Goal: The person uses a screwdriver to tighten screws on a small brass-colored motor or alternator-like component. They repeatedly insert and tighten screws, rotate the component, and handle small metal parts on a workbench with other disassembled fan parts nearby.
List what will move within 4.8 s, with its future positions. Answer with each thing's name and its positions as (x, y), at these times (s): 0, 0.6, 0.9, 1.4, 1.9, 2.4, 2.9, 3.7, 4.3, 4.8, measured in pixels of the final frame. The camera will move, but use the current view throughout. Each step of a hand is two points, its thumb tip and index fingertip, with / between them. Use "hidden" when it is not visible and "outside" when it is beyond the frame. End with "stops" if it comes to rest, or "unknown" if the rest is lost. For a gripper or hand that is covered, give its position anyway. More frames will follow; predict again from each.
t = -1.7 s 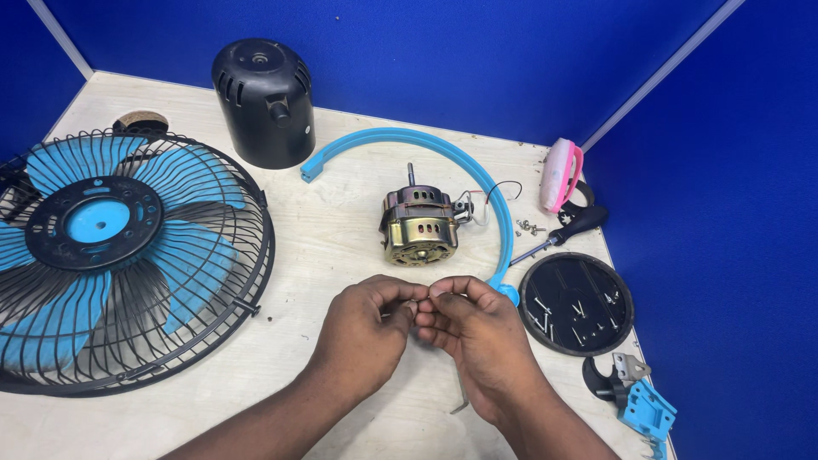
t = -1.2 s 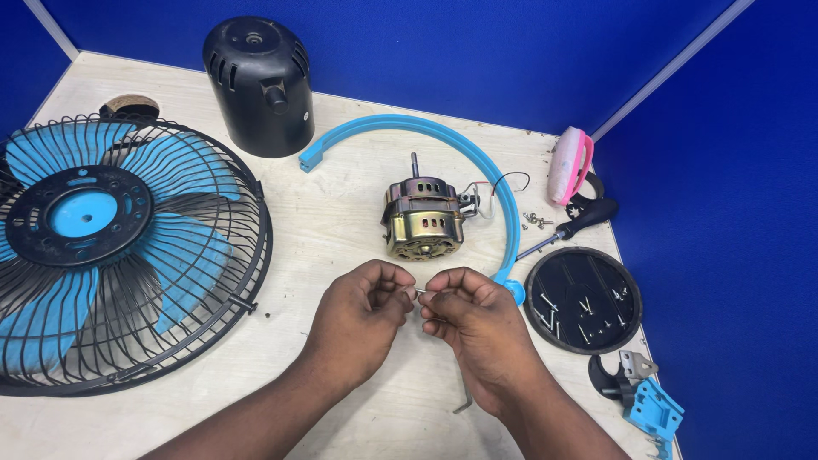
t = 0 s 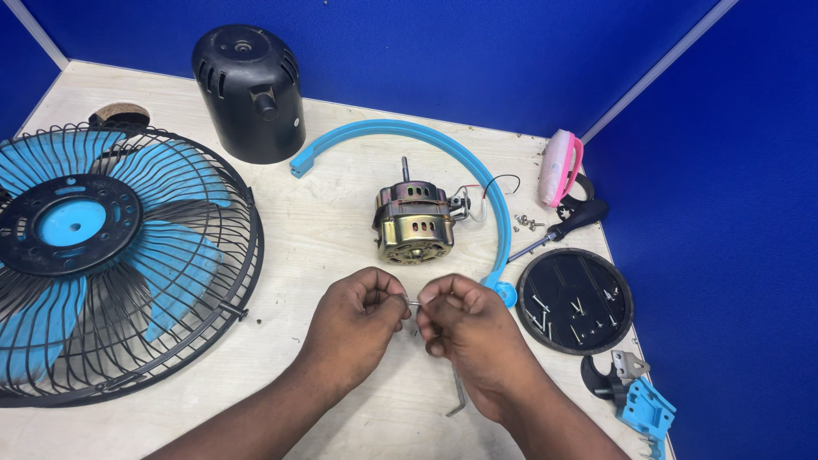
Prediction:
thin silver screw: (413, 303) (413, 301) (423, 292) (421, 294) (427, 289) (420, 298) (418, 301) (421, 311) (446, 298) (469, 257)
small silver nut: hidden (410, 297) (421, 284) (419, 287) (424, 281) (417, 296) (413, 300) (416, 307) hidden hidden
left hand: (400, 299)/(404, 306) (397, 284)/(405, 279) (394, 271)/(401, 266) (394, 275)/(401, 270) (392, 272)/(403, 267) (409, 289)/(404, 276) (406, 307)/(411, 304) (410, 306)/(415, 306) (415, 292)/(414, 295) (391, 207)/(395, 206)
right hand: (418, 294)/(413, 296) (421, 319)/(411, 313) (431, 308)/(418, 301) (427, 307)/(421, 305) (433, 301)/(424, 299) (428, 305)/(417, 303) (421, 311)/(421, 301) (421, 302)/(417, 312) (448, 306)/(446, 298) (480, 266)/(469, 262)

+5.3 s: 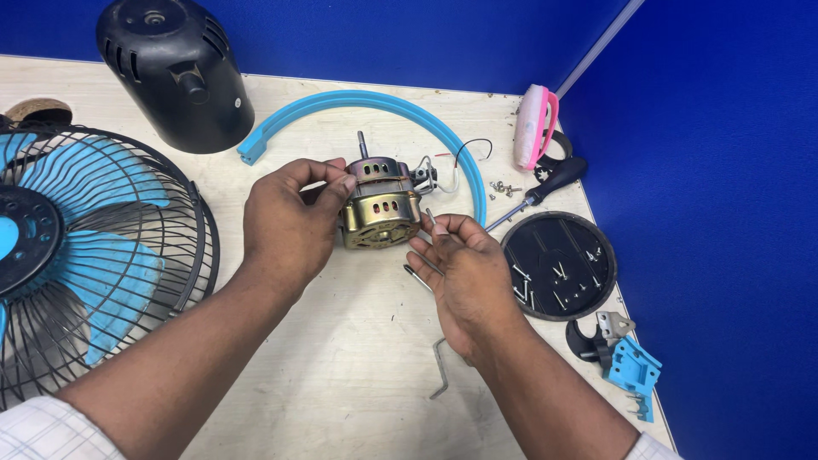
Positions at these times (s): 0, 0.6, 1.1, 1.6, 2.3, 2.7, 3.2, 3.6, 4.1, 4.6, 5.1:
brass-colored fan motor with wires: (380, 202) (346, 235) (344, 233) (340, 237) (340, 239) stops
thin silver screw: (431, 217) (383, 240) (379, 234) (379, 229) hidden hidden hidden hidden hidden hidden hidden
left hand: (350, 178)/(351, 182) (363, 183)/(360, 187) (365, 191)/(363, 199) (349, 190)/(353, 191) (351, 193)/(360, 194) (353, 189)/(359, 165) (367, 196)/(366, 176) (356, 193)/(363, 172) (369, 194)/(363, 169) (353, 189)/(360, 170) (363, 191)/(355, 196)
right hand: (439, 225)/(429, 225) (387, 248)/(383, 245) (380, 245)/(380, 244) (390, 240)/(384, 228) (374, 226)/(386, 214) (373, 229)/(378, 226) (372, 235)/(377, 235) stops

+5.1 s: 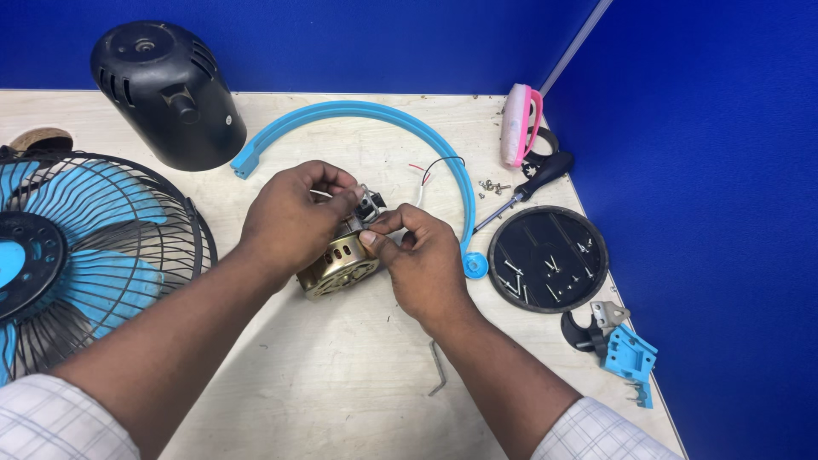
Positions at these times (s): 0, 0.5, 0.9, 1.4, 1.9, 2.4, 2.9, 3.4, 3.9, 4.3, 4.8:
left hand: (353, 199)/(345, 204) (345, 199)/(346, 192) (340, 195)/(346, 194) (339, 200)/(346, 195) (348, 205)/(341, 196) (351, 198)/(342, 202) (333, 194)/(343, 195) (332, 196)/(344, 196) (320, 191)/(338, 193) (336, 196)/(337, 204) (345, 204)/(337, 204)
right hand: (361, 241)/(370, 239) (365, 238)/(373, 238) (366, 235)/(377, 237) (366, 235)/(378, 237) (365, 234)/(377, 237) (365, 233)/(376, 235) (366, 232)/(377, 234) (365, 231)/(376, 234) (367, 235)/(360, 180) (371, 236)/(385, 198) (367, 236)/(389, 210)

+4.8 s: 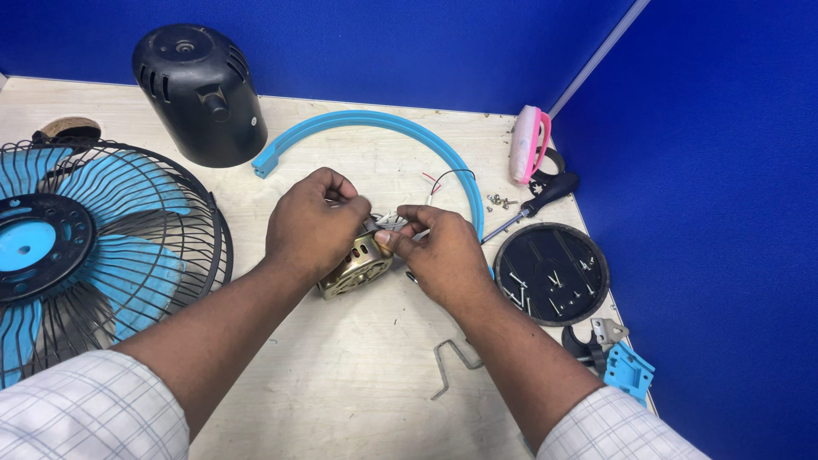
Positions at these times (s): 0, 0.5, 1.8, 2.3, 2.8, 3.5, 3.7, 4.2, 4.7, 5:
left hand: (359, 207)/(351, 207) (335, 167)/(348, 207) (359, 178)/(366, 193) (371, 188)/(353, 202) (377, 199)/(361, 216) (383, 208)/(361, 220) (383, 202)/(366, 211) (383, 206)/(366, 218) stops
right hand: (379, 238)/(401, 215) (380, 239)/(402, 217) (380, 239)/(400, 218) (380, 237)/(400, 216) (380, 239)/(399, 218) (380, 239)/(397, 223) (380, 238)/(397, 221) (382, 242)/(383, 232) stops

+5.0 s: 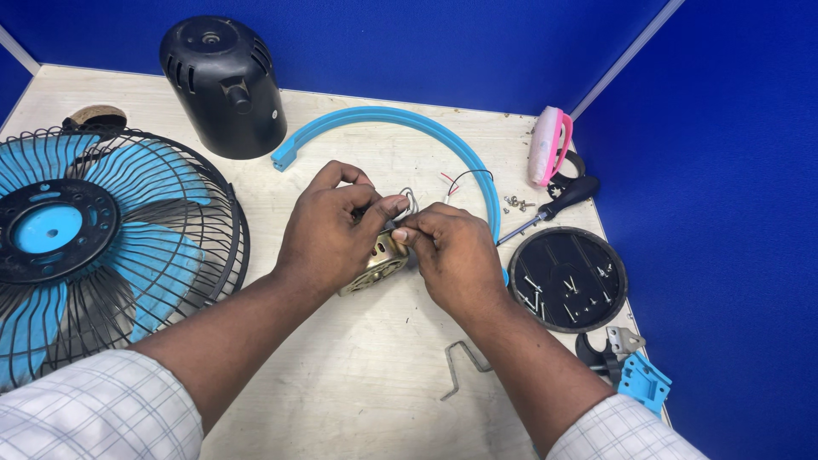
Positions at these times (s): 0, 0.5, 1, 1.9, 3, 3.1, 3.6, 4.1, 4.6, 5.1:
large black-handled screwdriver: (490, 340) (490, 340) (517, 360) (509, 352) (452, 326) (453, 328) (452, 324) (447, 328) (456, 319) (466, 318)
left hand: (402, 202)/(383, 218) (401, 205)/(380, 225) (401, 205)/(379, 224) (390, 244)/(377, 216) (383, 231)/(374, 208) (382, 230)/(375, 209) (389, 233)/(381, 212) stops
right hand: (399, 232)/(403, 234) (415, 238)/(408, 228) (468, 338)/(476, 306) (521, 387)/(525, 353) (454, 373)/(466, 316) (462, 388)/(465, 324) (455, 365)/(459, 327) (489, 354)/(458, 359) (471, 358)/(469, 332) (476, 371)/(488, 335)

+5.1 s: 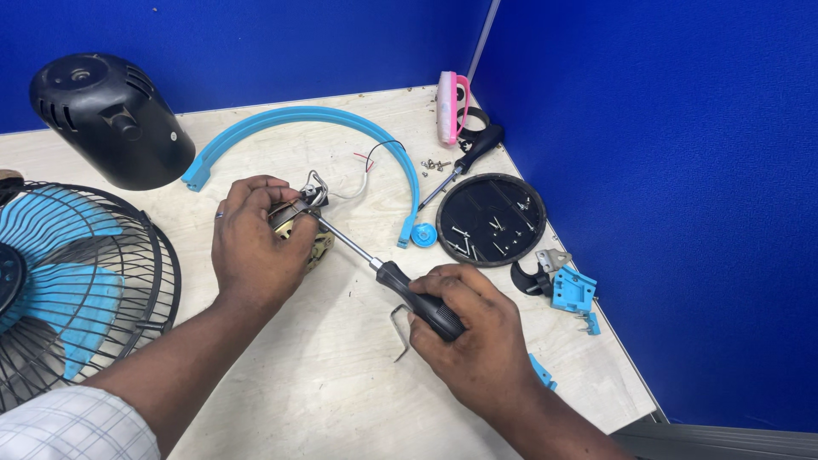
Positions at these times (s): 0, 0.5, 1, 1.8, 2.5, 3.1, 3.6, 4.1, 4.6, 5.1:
brass-colored fan motor with wires: (294, 225) (294, 225) (293, 225) (290, 227) (292, 223) (294, 222) (295, 223) (297, 224) (295, 226) (301, 206)
large black-handled screwdriver: (391, 276) (387, 275) (389, 281) (381, 287) (388, 275) (383, 278) (389, 273) (391, 268) (387, 268) (388, 251)
thin silver screw: (313, 213) (311, 212) (312, 216) (311, 214) (313, 213) (315, 211) (314, 213) (315, 213) (312, 213) (316, 192)
left hand: (308, 223)/(295, 209) (307, 222)/(291, 206) (308, 224)/(290, 212) (304, 219)/(287, 212) (307, 218)/(288, 210) (308, 218)/(292, 209) (306, 218)/(291, 208) (307, 219)/(291, 207) (304, 220)/(290, 206) (305, 200)/(297, 185)
right hand: (410, 320)/(414, 285) (426, 309)/(424, 291) (431, 345)/(438, 298) (438, 292)/(415, 332) (412, 324)/(440, 296) (418, 279)/(418, 309) (405, 312)/(406, 274) (407, 300)/(406, 276) (400, 295)/(393, 281) (401, 280)/(395, 269)

